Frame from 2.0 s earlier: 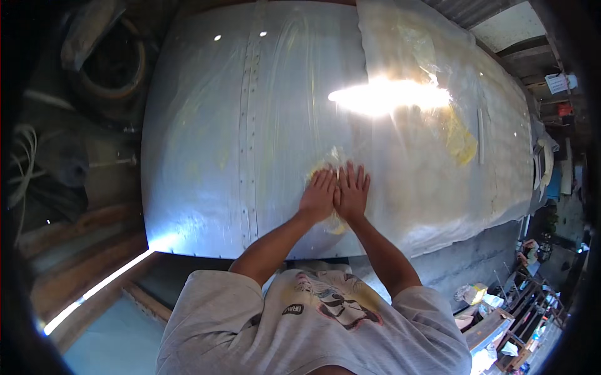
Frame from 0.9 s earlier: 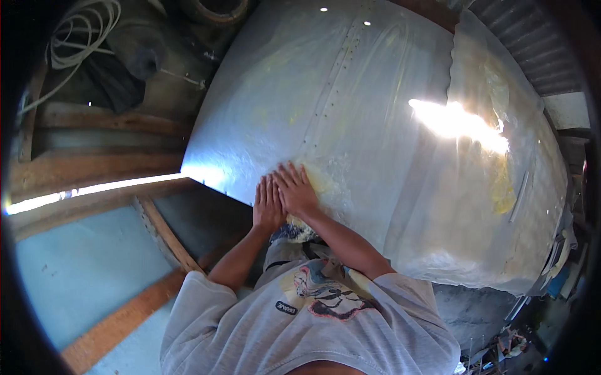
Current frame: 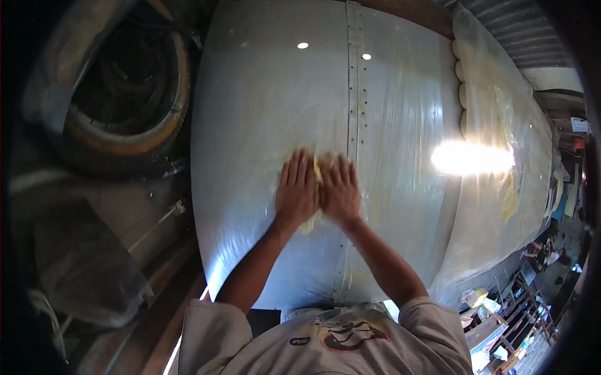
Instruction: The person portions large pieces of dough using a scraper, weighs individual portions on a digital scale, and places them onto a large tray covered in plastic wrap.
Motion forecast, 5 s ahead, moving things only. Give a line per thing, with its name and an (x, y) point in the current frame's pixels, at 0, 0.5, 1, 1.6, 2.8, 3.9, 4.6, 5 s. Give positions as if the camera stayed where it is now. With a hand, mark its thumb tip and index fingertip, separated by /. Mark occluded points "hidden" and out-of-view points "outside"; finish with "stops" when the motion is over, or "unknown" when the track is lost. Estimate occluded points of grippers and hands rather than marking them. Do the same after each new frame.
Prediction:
clear plastic piece smeared with yellow grease: (316, 187) (340, 40) (349, 100) (299, 254) (284, 233) (510, 158) (501, 167) (501, 167)
left hand: (317, 184)/(309, 158) (341, 30)/(335, 12) (356, 110)/(348, 83) (312, 294)/(297, 275) (295, 274)/(288, 264) (502, 182)/(506, 175) (479, 96)/(478, 84) (511, 166)/(511, 159)
right hand: (320, 185)/(321, 160) (349, 31)/(352, 17) (358, 110)/(362, 90) (313, 282)/(308, 265) (318, 242)/(315, 227) (458, 306)/(457, 303) (467, 289)/(466, 286) (476, 299)/(475, 298)

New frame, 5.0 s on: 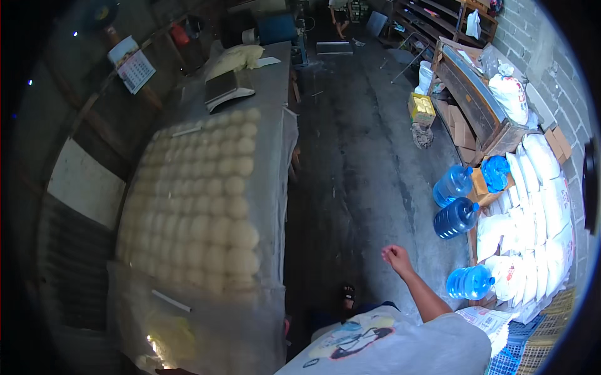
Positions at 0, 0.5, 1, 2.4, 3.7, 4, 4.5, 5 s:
crumpled whitish plastic scrap: hidden (349, 161) (404, 78) (364, 46) hidden hidden hidden hidden
left hand: (158, 347)/(153, 350) (352, 154)/(345, 144) (399, 92)/(400, 97) (366, 48)/(364, 48) (376, 35)/(383, 38) (374, 46)/(374, 48) (378, 44)/(378, 48) (389, 76)/(391, 77)
right hand: (385, 250)/(382, 252) (351, 159)/(346, 152) (398, 100)/(398, 93) (415, 90)/(415, 91) (430, 64)/(432, 72) (425, 74)/(427, 78) (411, 60)/(412, 63) (362, 15)/(358, 19)

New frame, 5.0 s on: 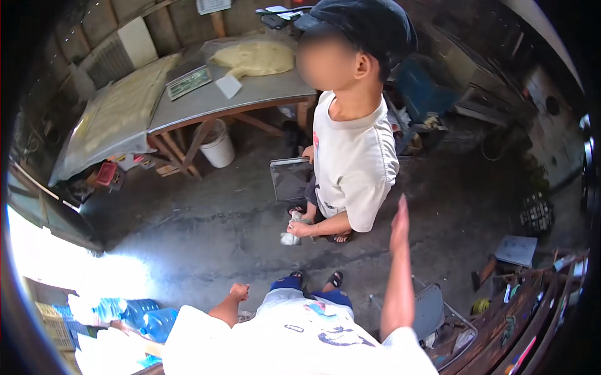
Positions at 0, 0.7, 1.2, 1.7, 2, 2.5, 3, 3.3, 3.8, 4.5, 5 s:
white plastic dough scraper: (228, 85) (228, 85) (228, 85) (228, 85) (238, 98) (253, 66) (247, 58) (242, 71) (240, 76) (221, 95) (226, 94)
large mass of dough: (254, 57) (254, 57) (254, 57) (254, 57) (254, 57) (254, 57) (260, 69) (257, 65) (252, 55) (242, 54) (242, 54)
left hand: (249, 285)/(248, 289) (256, 289)/(259, 294) (245, 244)/(249, 248) (218, 185)/(220, 188) (202, 160)/(202, 168) (225, 93)/(220, 93) (239, 88)/(236, 87) (242, 91)/(230, 81) (235, 83)/(236, 85) (230, 109)/(223, 107) (224, 105)/(221, 105)
right hand: (403, 207)/(400, 199) (204, 215)/(197, 175) (253, 173)/(253, 176) (259, 103)/(259, 106) (238, 98)/(247, 93) (256, 69)/(260, 71) (250, 55)/(251, 55) (250, 70)/(250, 72) (244, 74)/(243, 74) (229, 98)/(231, 97) (228, 96)/(232, 93)

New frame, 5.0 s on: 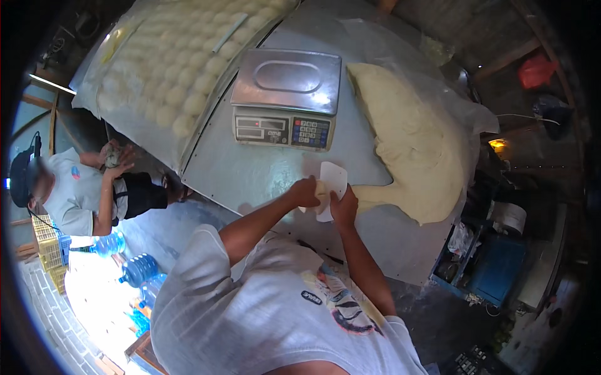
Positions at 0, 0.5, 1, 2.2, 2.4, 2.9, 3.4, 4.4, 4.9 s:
white plastic dough scraper: (332, 189) (379, 240) (324, 198) (331, 201) (312, 191) (377, 223) (362, 206) (329, 209) (341, 201)
small dough portion: (317, 195) (285, 82) stops
left hand: (317, 204)/(312, 184) (327, 119)/(324, 102) (326, 204)/(321, 200) (326, 198)/(320, 194) (303, 175)/(294, 170) (289, 74)/(275, 56) (339, 201)/(339, 189) (304, 171)/(299, 167) (312, 187)/(312, 178)
right hand: (332, 196)/(342, 187) (386, 240)/(394, 231) (330, 205)/(338, 194) (339, 206)/(347, 200) (317, 194)/(323, 185) (380, 227)/(390, 219) (367, 212)/(377, 202) (335, 210)/(341, 200) (342, 205)/(353, 196)

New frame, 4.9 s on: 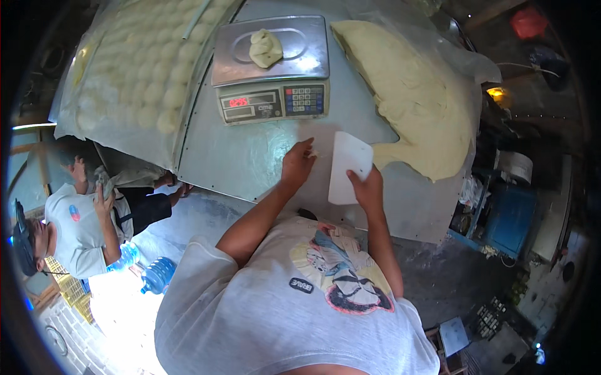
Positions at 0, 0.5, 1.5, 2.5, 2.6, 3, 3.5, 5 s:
white plastic dough scraper: (349, 168) (314, 151) (389, 172) (375, 164) (371, 168) (334, 169) (408, 173) (384, 157)
left hand: (315, 156)/(313, 147) (295, 135)/(293, 131) (348, 163)/(349, 149) (345, 171)/(340, 161) (349, 174)/(344, 164) (323, 168)/(320, 160) (351, 168)/(349, 161) unknown
right hand: (350, 170)/(360, 159) (317, 152)/(325, 141) (392, 175)/(400, 163) (378, 168)/(385, 159) (376, 172)/(382, 163) (341, 172)/(350, 162) (411, 175)/(420, 167) (392, 162)/(399, 146)

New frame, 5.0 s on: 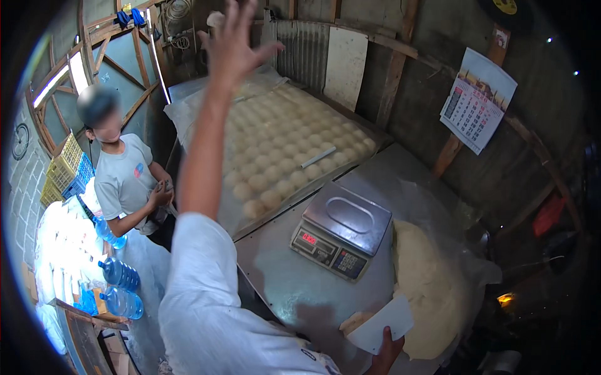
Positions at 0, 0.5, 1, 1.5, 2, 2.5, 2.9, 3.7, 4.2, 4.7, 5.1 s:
white plastic dough scraper: (381, 324) (399, 360) (352, 314) (353, 319) (365, 347) (352, 310) (360, 337) (342, 315) (387, 337) (344, 318) (383, 342)
small dough portion: hidden hidden (338, 326) (343, 308) (360, 228) (354, 227) stops
left hand: (277, 46)/(256, 11) (358, 333)/(365, 309) (335, 336)/(340, 316) (344, 307)/(346, 298) (357, 241)/(360, 223) (341, 313)/(342, 308) (359, 231)/(354, 214) (347, 288)/(347, 277) (365, 308)/(371, 301) (333, 296)/(331, 292) (356, 238)/(353, 219)
right hand: (386, 328)/(396, 321) (402, 363)/(411, 359) (353, 329)/(359, 322) (352, 319)/(360, 313) (367, 347)/(374, 345) (352, 316)/(361, 313) (364, 339)/(372, 335) (345, 313)/(353, 309) (391, 337)/(396, 335) (349, 318)/(358, 314) (387, 344)/(396, 341)

